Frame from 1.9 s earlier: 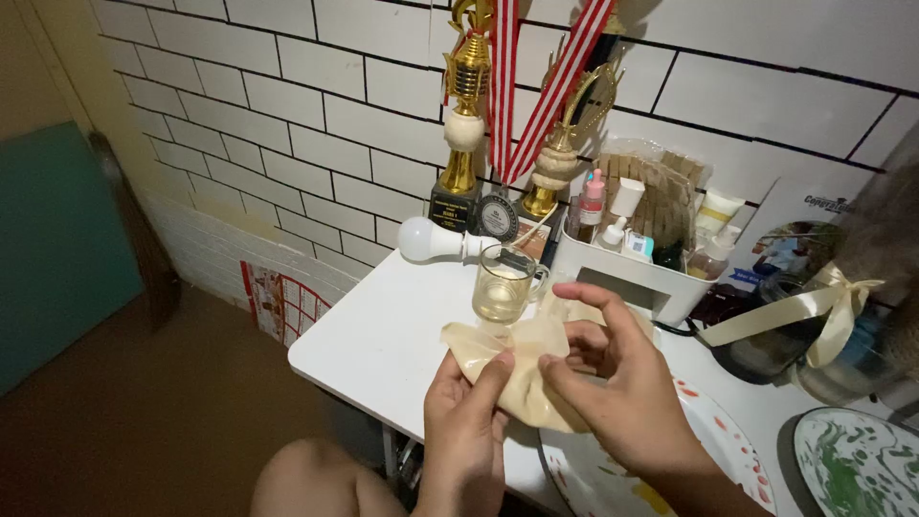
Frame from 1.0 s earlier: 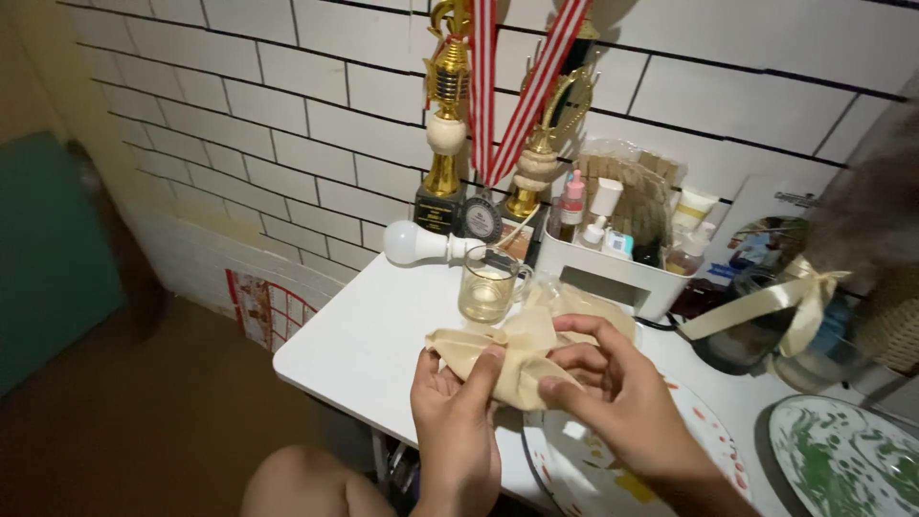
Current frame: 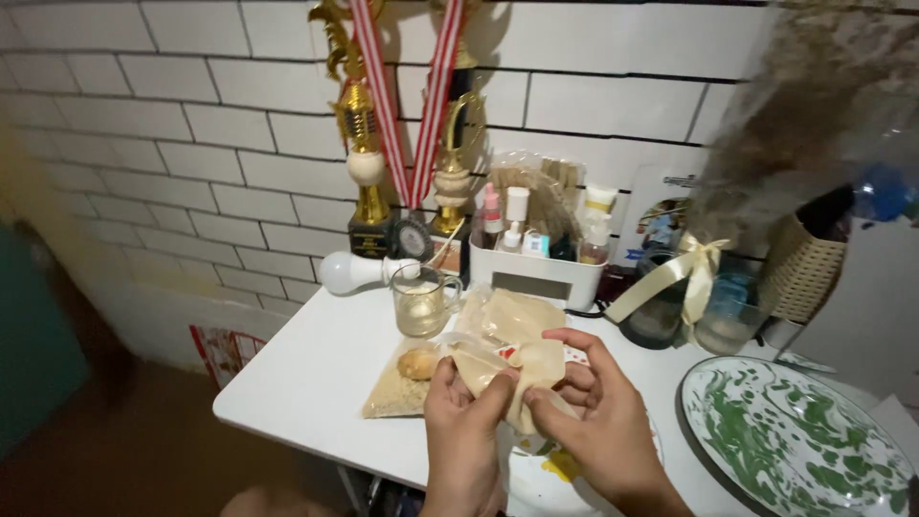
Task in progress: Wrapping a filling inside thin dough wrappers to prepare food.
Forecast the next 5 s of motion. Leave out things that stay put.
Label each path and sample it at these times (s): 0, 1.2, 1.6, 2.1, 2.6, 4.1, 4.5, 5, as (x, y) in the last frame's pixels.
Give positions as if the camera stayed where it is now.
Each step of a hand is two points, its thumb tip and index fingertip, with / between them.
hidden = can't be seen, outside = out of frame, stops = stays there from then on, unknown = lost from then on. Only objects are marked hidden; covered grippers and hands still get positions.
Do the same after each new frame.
folded dough dumpling: (514, 376) (717, 392) (809, 401) (806, 387) stops
clear plastic bag of dough wrappers: (511, 317) (511, 317) (511, 317) (511, 317) (511, 317) (532, 317) (518, 320) (550, 297)
left hand: (507, 370)/(489, 341) (734, 389)/(723, 388) (804, 355)/(793, 368) outside/(739, 509) (451, 424)/(449, 412) (471, 308)/(470, 301) (483, 291)/(489, 281) (496, 277)/(504, 250)
right hand: (530, 400)/(545, 332) (745, 388)/(743, 385) (826, 386)/(827, 381) (891, 391)/(875, 372) (618, 414)/(618, 398) (538, 305)/(569, 317) (503, 314)/(518, 309) (559, 258)/(566, 262)

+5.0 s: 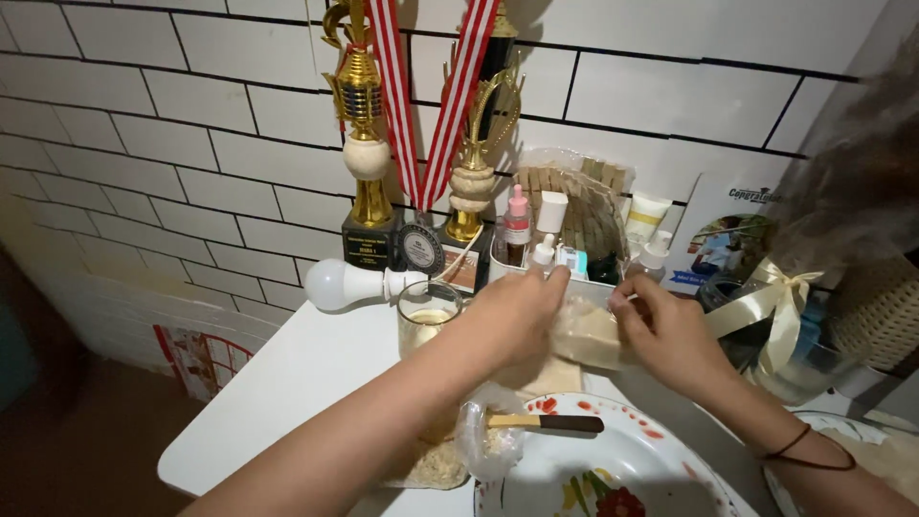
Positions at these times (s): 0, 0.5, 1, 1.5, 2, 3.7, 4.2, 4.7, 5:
thin flat dough wrapper: hidden hidden hidden hidden hidden hidden (663, 289) outside outside
clear plastic bag of dough wrappers: (583, 333) (574, 350) (599, 307) (582, 355) (582, 356) (571, 354) (577, 364) stops
left hand: (536, 322)/(546, 287) (599, 302)/(588, 293) (635, 201)/(613, 182) (540, 359)/(522, 331) (514, 366)/(510, 348) unknown
right hand: (615, 301)/(619, 304) (592, 373)/(585, 343) (637, 270)/(632, 273) (626, 311)/(633, 295) (656, 324)/(652, 338) (589, 331)/(597, 348) (696, 291)/(706, 278) unknown

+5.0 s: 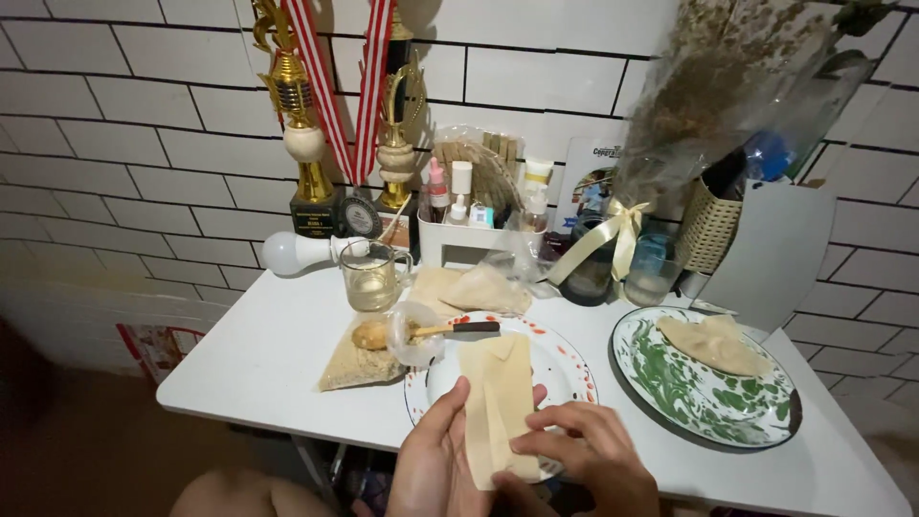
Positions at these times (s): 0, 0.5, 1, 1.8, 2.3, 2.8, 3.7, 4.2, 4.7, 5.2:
thin flat dough wrapper: (498, 409) (514, 416) (515, 411) (534, 410) (510, 402) (510, 401) (497, 398) stops
left hand: (457, 381)/(517, 371) (490, 399)/(526, 383) (443, 388)/(490, 371) (506, 453)/(502, 396) (474, 414)/(466, 414) (482, 430)/(474, 425) (507, 410)/(478, 406) (412, 415)/(402, 391) (366, 428)/(360, 417) (461, 483)/(438, 444)
right hand: (502, 478)/(523, 437) (511, 473)/(530, 403) (580, 436)/(567, 407) (525, 350)/(524, 340) (491, 364)/(485, 344) (523, 384)/(517, 357) (437, 276)/(425, 261) (335, 272)/(363, 269) (342, 249)/(359, 253) (563, 426)/(521, 401)

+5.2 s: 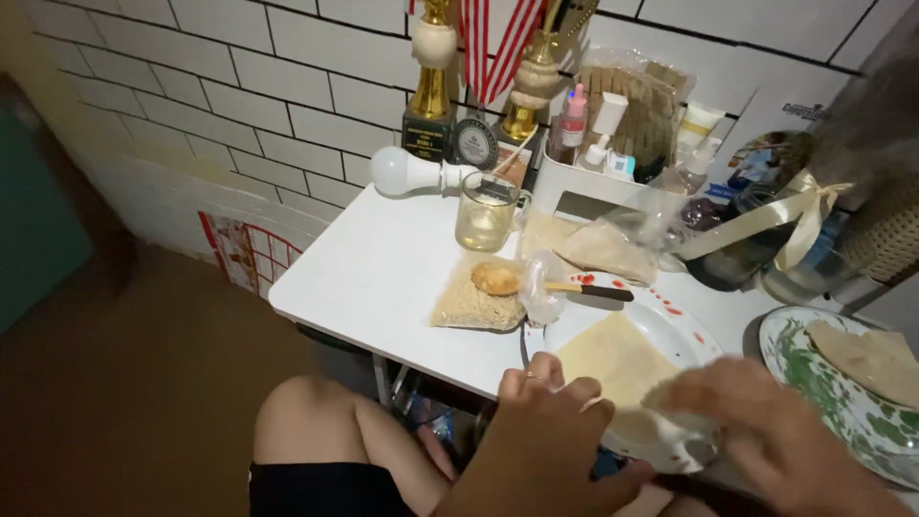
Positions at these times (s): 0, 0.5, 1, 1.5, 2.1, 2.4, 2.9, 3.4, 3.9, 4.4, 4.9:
thin flat dough wrapper: (620, 373) (620, 373) (620, 373) (632, 373) (625, 370) (627, 371) (616, 367) (629, 363) (633, 356) (650, 370) (662, 389)
left hand: (635, 478)/(595, 424) (655, 498)/(600, 443) (652, 495)/(603, 436) (649, 433)/(639, 417) (669, 438)/(644, 392) (670, 440)/(646, 390) (670, 428)/(642, 381) (656, 413)/(662, 334) (649, 394)/(655, 351) (656, 399)/(645, 336) (633, 429)/(626, 411)
right hand: (735, 434)/(684, 395) (691, 450)/(665, 411) (678, 444)/(657, 420) (711, 404)/(686, 374) (694, 398)/(674, 367) (699, 395)/(674, 366) (681, 399)/(668, 366) (668, 348)/(668, 323) (678, 384)/(681, 348) (685, 412)/(690, 365) (660, 372)/(662, 338)

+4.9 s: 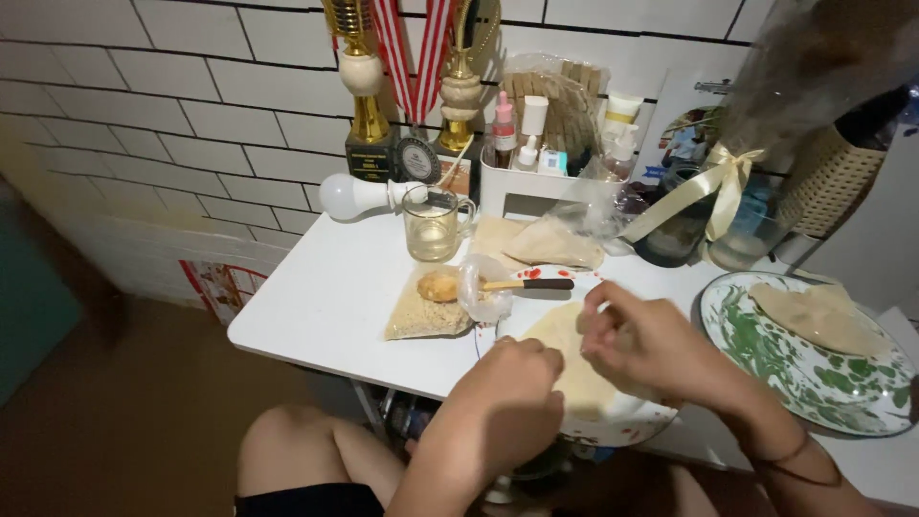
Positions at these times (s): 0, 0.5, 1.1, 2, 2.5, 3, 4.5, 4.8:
thin flat dough wrapper: (577, 362) (531, 348) stops
left hand: (558, 403)/(555, 388) (537, 401)/(510, 381) (550, 410)/(497, 359) (554, 401)/(493, 352) (552, 406)/(494, 368) (556, 408)/(486, 348) (555, 445)/(484, 357) (557, 446)/(490, 354)
right hand: (589, 347)/(590, 315) (593, 307)/(577, 283) (431, 223)/(420, 216) (553, 376)/(509, 337) (558, 354)/(525, 325) (565, 373)/(523, 343) (570, 405)/(526, 377) (557, 407)/(521, 377)

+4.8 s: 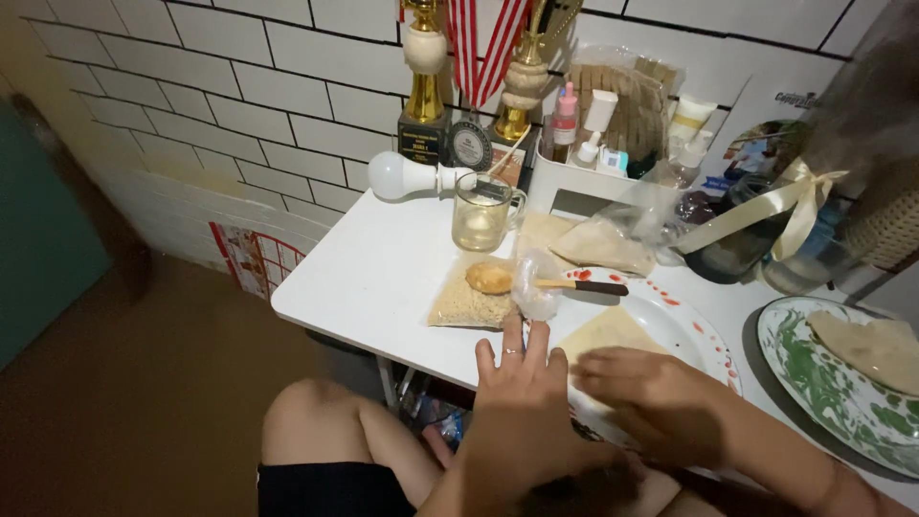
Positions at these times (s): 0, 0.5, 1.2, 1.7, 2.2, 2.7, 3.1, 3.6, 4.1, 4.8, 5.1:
left hand: (622, 462)/(551, 358) (621, 459)/(550, 360) (608, 457)/(557, 366) (638, 467)/(554, 363) (644, 471)/(557, 365) (641, 448)/(581, 361) (667, 448)/(575, 361) (680, 459)/(600, 349) (687, 455)/(593, 360) (687, 468)/(594, 363) (662, 441)/(594, 337)
right hand: (619, 421)/(582, 386) (643, 448)/(602, 406) (623, 428)/(583, 392) (679, 437)/(654, 400) (672, 377)/(643, 349) (487, 191)/(467, 175) (516, 191)/(490, 179) (692, 373)/(644, 326) (696, 398)/(664, 362) (708, 410)/(671, 385) (631, 319)/(612, 275)

